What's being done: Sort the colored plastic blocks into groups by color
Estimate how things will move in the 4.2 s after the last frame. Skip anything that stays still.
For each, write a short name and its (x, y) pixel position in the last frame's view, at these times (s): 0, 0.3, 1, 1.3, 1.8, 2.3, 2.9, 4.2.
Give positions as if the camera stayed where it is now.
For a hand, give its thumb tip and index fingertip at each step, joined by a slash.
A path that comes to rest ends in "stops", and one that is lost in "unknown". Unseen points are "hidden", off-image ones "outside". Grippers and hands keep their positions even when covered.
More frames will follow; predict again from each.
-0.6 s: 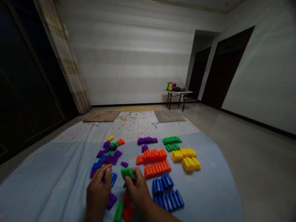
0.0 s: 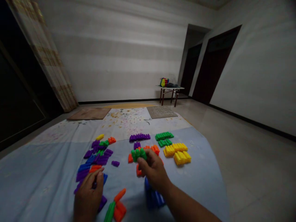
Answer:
short green block: (139, 154) (166, 145) (159, 152) (158, 144) (162, 130) (159, 133) (159, 136) (159, 136)
left hand: (102, 175)/(103, 170) (102, 175)/(103, 171) (154, 152)/(153, 147) (156, 144)/(155, 144) (159, 130)/(157, 130) (159, 131)/(156, 132) (137, 130)/(136, 132) (101, 174)/(102, 172)
right hand: (138, 159)/(138, 157) (164, 149)/(164, 149) (158, 157)/(156, 155) (160, 154)/(159, 147) (161, 154)/(158, 152) (162, 155)/(158, 153) (164, 155)/(160, 154) (166, 164)/(163, 165)

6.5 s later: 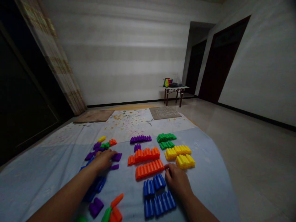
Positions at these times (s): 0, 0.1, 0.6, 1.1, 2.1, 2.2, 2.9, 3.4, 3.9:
purple block: (117, 157) (117, 157) (120, 153) (147, 136) hidden hidden hidden hidden hidden
small blue block: (85, 169) (85, 169) (85, 169) (85, 169) (93, 162) (94, 161) (93, 163) stops
left hand: (109, 163)/(117, 155) (110, 161)/(117, 155) (118, 155)/(120, 148) (147, 138)/(147, 134) (106, 150)/(107, 147) (97, 159)/(97, 155) (95, 165)/(98, 161) (89, 174)/(94, 166) (90, 169)/(88, 166)

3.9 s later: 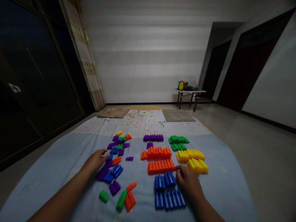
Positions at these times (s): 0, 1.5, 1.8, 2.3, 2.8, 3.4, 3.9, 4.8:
long green block: (122, 200) (122, 200) (122, 200) (122, 200) (122, 200) (122, 200) (122, 200) (122, 178)
left hand: (111, 155)/(108, 153) (158, 211)/(162, 189) (159, 208)/(162, 195) (158, 187)/(156, 178) (158, 185)/(158, 181) (161, 211)/(159, 193) (152, 202)/(151, 191) (123, 181)/(123, 174)
right hand: (179, 171)/(176, 171) (181, 170)/(176, 167) (180, 170)/(176, 167) (175, 174)/(174, 176) (171, 175)/(170, 176) (181, 200)/(180, 191) (177, 183)/(179, 182) (177, 171)/(176, 173)

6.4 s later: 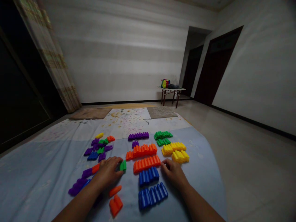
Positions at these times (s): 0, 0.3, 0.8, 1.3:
long green block: (123, 166) (127, 155) (158, 137) hidden
left hand: (121, 171)/(123, 163) (127, 159)/(127, 153) (158, 141)/(158, 136) (165, 141)/(162, 137)

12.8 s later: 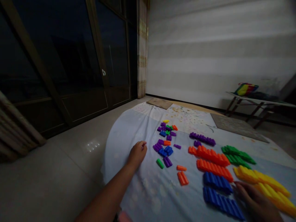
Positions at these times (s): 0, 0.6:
left hand: (145, 146)/(147, 144) (159, 148)/(158, 147)

